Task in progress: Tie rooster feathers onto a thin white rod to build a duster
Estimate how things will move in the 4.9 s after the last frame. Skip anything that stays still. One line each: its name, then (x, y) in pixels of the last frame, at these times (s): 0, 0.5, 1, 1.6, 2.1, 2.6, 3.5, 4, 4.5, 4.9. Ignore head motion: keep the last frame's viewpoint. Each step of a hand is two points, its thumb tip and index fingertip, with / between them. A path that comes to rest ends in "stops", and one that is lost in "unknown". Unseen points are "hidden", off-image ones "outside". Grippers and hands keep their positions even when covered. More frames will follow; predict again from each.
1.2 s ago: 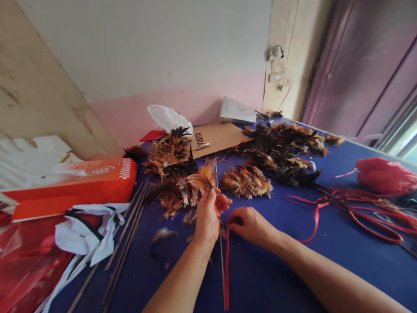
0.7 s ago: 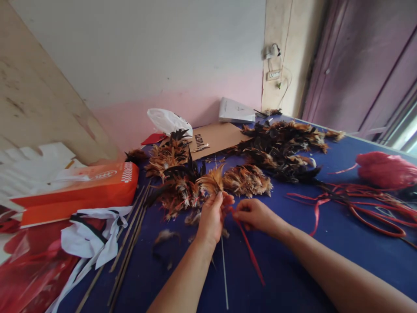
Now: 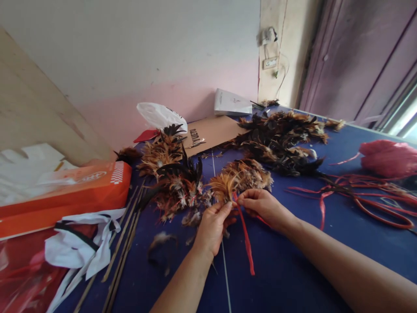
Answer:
red plastic raffia strip: (246, 233) (240, 230) (241, 230) (227, 231) (230, 232) (232, 228) (234, 225) (232, 225) (237, 229) (242, 233)

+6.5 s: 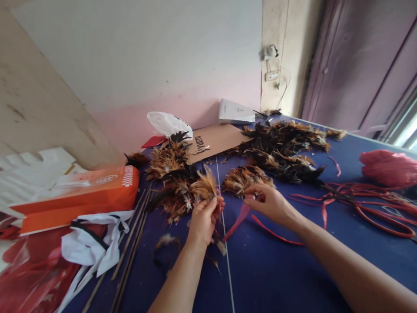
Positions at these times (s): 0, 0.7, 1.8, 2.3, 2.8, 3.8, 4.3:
small bunch of golden-brown feathers: (207, 187) (217, 190) (232, 194) (228, 196) (237, 230) (249, 202) (241, 201)
red plastic raffia strip: (240, 219) (236, 253) stops
left hand: (218, 198)/(220, 198) (227, 203)/(231, 202) (238, 211)/(238, 217) (234, 210)/(234, 218) (249, 225)/(244, 239) (240, 212)/(244, 225) (234, 212)/(236, 221)
right hand: (246, 202)/(246, 196) (240, 203)/(245, 212) (248, 209)/(245, 213) (246, 212)/(244, 215) (244, 222)/(244, 224) (246, 213)/(249, 219) (239, 220)/(237, 223)

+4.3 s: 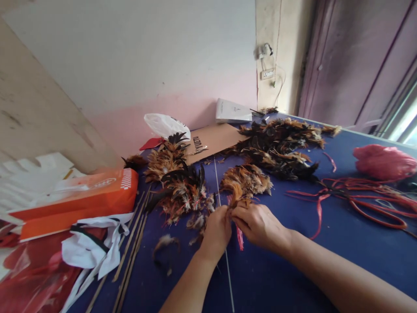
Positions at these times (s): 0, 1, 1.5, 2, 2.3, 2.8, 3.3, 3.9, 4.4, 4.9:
small bunch of golden-brown feathers: (238, 199) (228, 190) (230, 191) (232, 192) (227, 192) (231, 225) (232, 226) (235, 223) stops
left hand: (231, 210)/(233, 219) (228, 203)/(231, 210) unknown
right hand: (236, 218)/(234, 221) (236, 210)/(241, 219) (237, 217)/(236, 222) (237, 207)/(239, 213) (237, 215)/(236, 219) (239, 218)/(238, 224) unknown

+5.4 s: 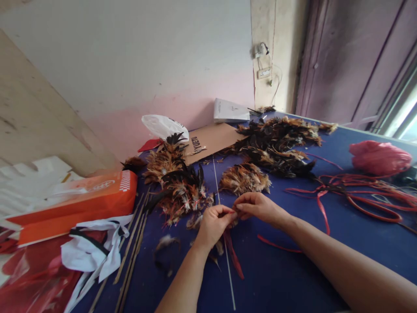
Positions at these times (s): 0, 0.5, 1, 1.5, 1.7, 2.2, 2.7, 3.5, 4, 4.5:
small bunch of golden-brown feathers: (235, 219) (235, 221) (237, 221) (235, 215) (235, 215) (234, 215) (234, 209) (191, 188) (188, 189) (188, 189)
left hand: (237, 213)/(236, 215) (235, 212)/(232, 213) (239, 217)/(234, 213) (234, 211)/(238, 210) (233, 210)/(237, 211) (231, 209)/(235, 212) (231, 210)/(234, 214) (208, 200)/(205, 191) (224, 206)/(229, 203) (223, 206)/(228, 204)
right hand: (237, 206)/(235, 206) (237, 210)/(237, 213) (238, 208)/(236, 212) (240, 212)/(234, 215) (241, 211)/(234, 214) (240, 209)/(236, 210) (247, 201)/(244, 203) (242, 197)/(238, 193) (244, 208)/(240, 210) (243, 205)/(239, 207)

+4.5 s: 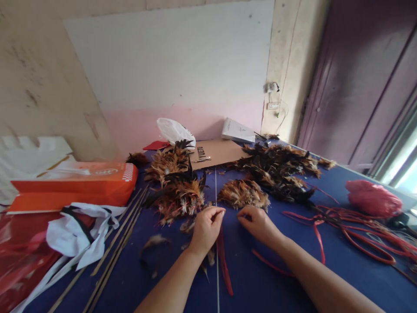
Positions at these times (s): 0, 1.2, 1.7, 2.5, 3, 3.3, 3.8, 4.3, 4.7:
small tuft of orange-brown feathers: hidden (232, 192) (233, 191) (226, 201) (226, 199) (226, 200) (224, 201) (221, 198) (222, 197)
left hand: (223, 212)/(228, 212) (226, 215)/(231, 217) (230, 205)/(231, 207) (229, 210)/(228, 206) (231, 204)/(231, 206) (229, 206)/(230, 207) (232, 208)/(233, 208) (223, 202)/(224, 201) (223, 202)/(224, 200)
right hand: (242, 216)/(238, 218) (236, 196)/(238, 201) (237, 194)/(238, 197) (230, 203)/(232, 207) (231, 201)/(233, 204) (229, 202)/(231, 207) (229, 201)/(231, 207) (232, 196)/(236, 206) (231, 203)/(231, 202)

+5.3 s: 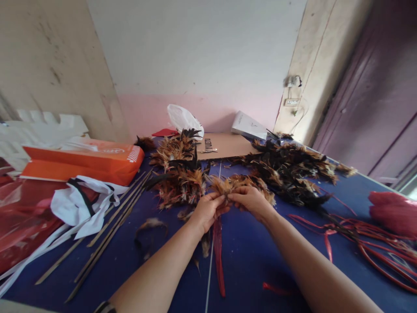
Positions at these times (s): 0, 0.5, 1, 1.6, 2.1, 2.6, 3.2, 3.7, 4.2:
left hand: (227, 197)/(228, 196) (227, 197)/(228, 195) (223, 196)/(224, 193) (226, 197)/(226, 194) (226, 199)/(227, 196) (228, 193)/(229, 200) (230, 197)/(231, 200) (232, 199)/(233, 200) (234, 202)/(234, 203)
right hand: (230, 196)/(231, 197) (231, 192)/(232, 196) (235, 193)/(236, 193) (230, 196)/(232, 196) (233, 194)/(236, 195) (232, 201)/(235, 203) (230, 200)/(236, 204) (231, 197)/(236, 200) (229, 197)/(232, 199)

